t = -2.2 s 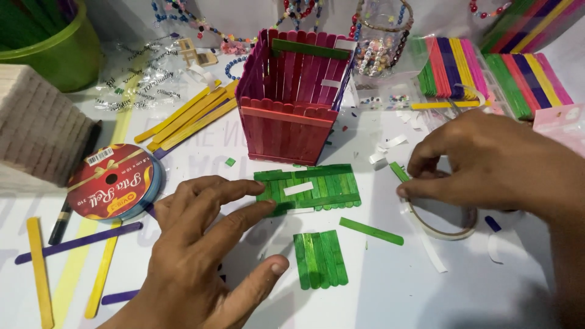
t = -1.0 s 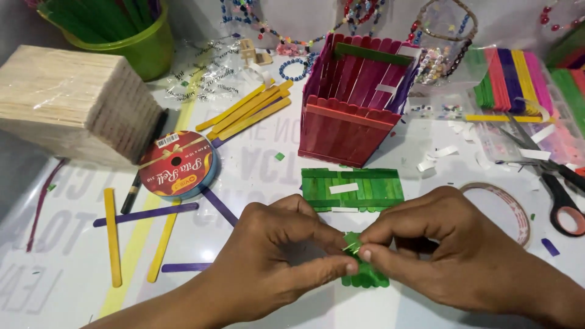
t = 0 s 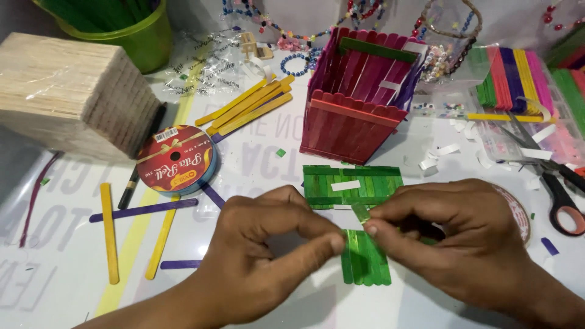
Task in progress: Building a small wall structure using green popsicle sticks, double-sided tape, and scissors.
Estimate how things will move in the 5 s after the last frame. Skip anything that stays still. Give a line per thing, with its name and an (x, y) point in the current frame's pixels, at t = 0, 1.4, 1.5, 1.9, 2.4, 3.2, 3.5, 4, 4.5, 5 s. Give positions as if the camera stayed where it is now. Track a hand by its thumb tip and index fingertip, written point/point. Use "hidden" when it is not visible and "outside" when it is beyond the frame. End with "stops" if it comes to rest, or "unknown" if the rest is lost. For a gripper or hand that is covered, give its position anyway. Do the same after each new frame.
short green stick piece with tape: (362, 214) (360, 269) (359, 269) (355, 259) (365, 247) (365, 226) (368, 226) (367, 239) (365, 234) (363, 234)
left hand: (340, 239)/(341, 239) (338, 267)/(348, 247) (338, 266)/(348, 249) (336, 263)/(342, 246) (338, 254)/(345, 228) (339, 237)/(340, 244) (338, 232)/(343, 241) (335, 215)/(341, 220) (344, 225)/(351, 227) (339, 228)/(344, 235)
right hand: (364, 227)/(373, 230) (370, 256)/(355, 276) (371, 259)/(356, 275) (373, 269)/(356, 258) (390, 246)/(385, 242) (385, 226)/(376, 212) (387, 229)/(386, 232) (393, 242)/(399, 252) (390, 241)/(390, 250) (380, 240)/(386, 247)

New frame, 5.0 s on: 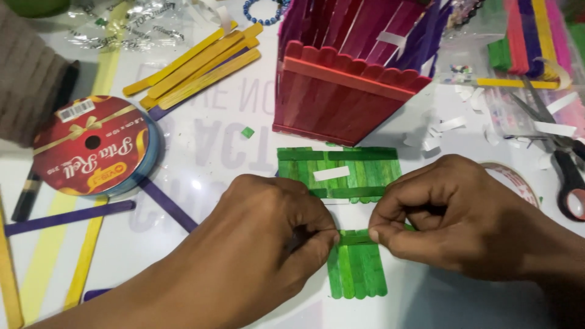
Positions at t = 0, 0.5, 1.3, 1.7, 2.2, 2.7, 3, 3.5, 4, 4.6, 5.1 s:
small green popsicle stick panel: (356, 266) (356, 266) (356, 266) (356, 266) (356, 266) (356, 266) (356, 266) (356, 266) (356, 266) (358, 263) (353, 244)
left hand: (327, 237)/(334, 243) (330, 239)/(337, 242) (332, 242)/(336, 249) (332, 242)/(332, 249) (332, 246)/(331, 250) (332, 248)/(331, 252) (329, 249)/(331, 253) (325, 236)/(298, 262) (345, 245)/(329, 258) (356, 312)/(341, 237) (385, 266)/(374, 269)
right hand: (375, 240)/(381, 248) (375, 239)/(380, 248) (380, 242)/(383, 249) (381, 243)/(383, 247) (380, 241)/(384, 249) (384, 245)/(388, 250) (383, 246)/(392, 251) (373, 242)/(387, 251) (388, 252)/(372, 227) (386, 288)/(381, 236) (373, 249)/(379, 216)

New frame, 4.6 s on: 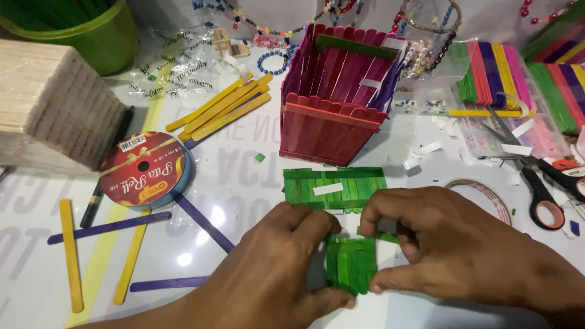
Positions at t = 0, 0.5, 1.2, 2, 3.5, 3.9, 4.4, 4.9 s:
short green stick piece with tape: (352, 246) (347, 237) (344, 229) (347, 223) (341, 252) (350, 254) (350, 264) (427, 158)
small green popsicle stick panel: (351, 265) (342, 244) (339, 239) (342, 235) (327, 258) (328, 264) (345, 269) (337, 259)
left hand: (349, 305)/(335, 241) (364, 257)/(357, 260) (356, 246)/(352, 242) (355, 248)/(355, 235) (344, 274)/(319, 301) (341, 282)/(311, 297) (353, 287)/(315, 299) (354, 285)/(345, 287)
right hand: (378, 289)/(371, 243) (361, 251)/(366, 224) (360, 246)/(367, 232) (364, 238)/(371, 225) (355, 255)/(371, 247) (357, 253)/(370, 248) (371, 265)/(377, 254) (440, 166)/(436, 167)

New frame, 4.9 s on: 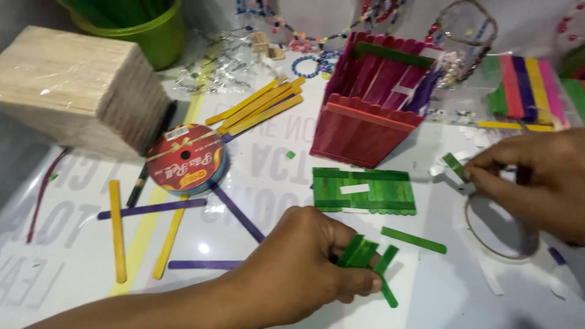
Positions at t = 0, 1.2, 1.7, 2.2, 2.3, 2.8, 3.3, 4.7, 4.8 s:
short green stick piece with tape: (456, 167) (484, 195) stops
small green popsicle stick panel: (362, 258) (354, 252) (363, 254) (365, 256) (367, 258) (366, 265) (367, 258) (339, 212) (341, 214)
left hand: (379, 284)/(370, 285) (380, 280)/(376, 268) (391, 284)/(387, 273) (390, 283)/(380, 285) (392, 287)/(384, 287) (394, 292)/(393, 290) (392, 285)/(394, 276) (364, 226)/(367, 223) (365, 230)/(367, 225)
right hand: (468, 176)/(463, 177) (491, 212)/(520, 222) (395, 257)/(393, 248) (382, 258)/(384, 251) (393, 254)/(388, 231) (373, 263)/(367, 235) (400, 249)/(371, 223) (392, 310)/(366, 267) (388, 307)/(385, 287)

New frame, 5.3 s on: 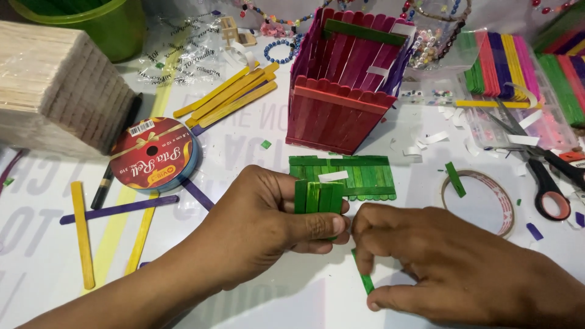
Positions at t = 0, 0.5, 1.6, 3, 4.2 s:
small green popsicle stick panel: (319, 207) (320, 208) (322, 209) (365, 169) (375, 185)
single cut green popsicle stick: (365, 275) (362, 301) (365, 281) (401, 168) (403, 188)
left hand: (346, 226)/(351, 216) (348, 228)/(351, 220) (349, 230)/(357, 216) (392, 182)/(394, 180) (403, 200)/(405, 193)
right hand: (371, 302)/(363, 275) (377, 326)/(354, 271) (371, 320)/(352, 256) (410, 234)/(412, 213) (411, 174)/(403, 172)

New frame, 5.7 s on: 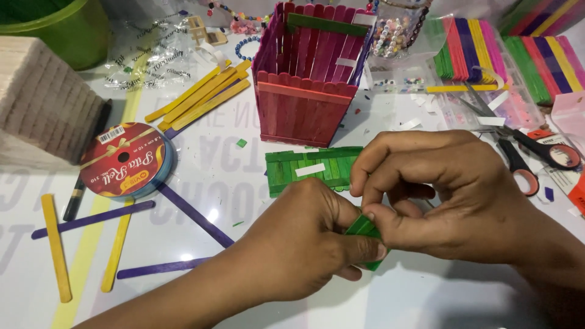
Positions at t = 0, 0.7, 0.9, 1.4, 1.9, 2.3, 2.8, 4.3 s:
short green stick piece with tape: hidden hidden hidden (429, 165) (434, 177) (434, 177) (441, 163) (374, 189)
small green popsicle stick panel: (367, 239) (363, 209) (354, 204) (348, 195) (351, 201) stops
left hand: (383, 253)/(375, 264) (380, 219)/(380, 228) (374, 217)/(374, 220) (368, 207)/(365, 213) (370, 210)/(370, 215) (369, 211)/(371, 216) (369, 213)/(373, 219) (367, 211)/(378, 199)
right hand: (365, 203)/(370, 213) (374, 190)/(359, 166) (383, 188)/(367, 171) (456, 138)/(453, 123) (438, 166)/(432, 164) (439, 175)/(415, 151) (438, 157)/(427, 148) (385, 189)/(381, 171)

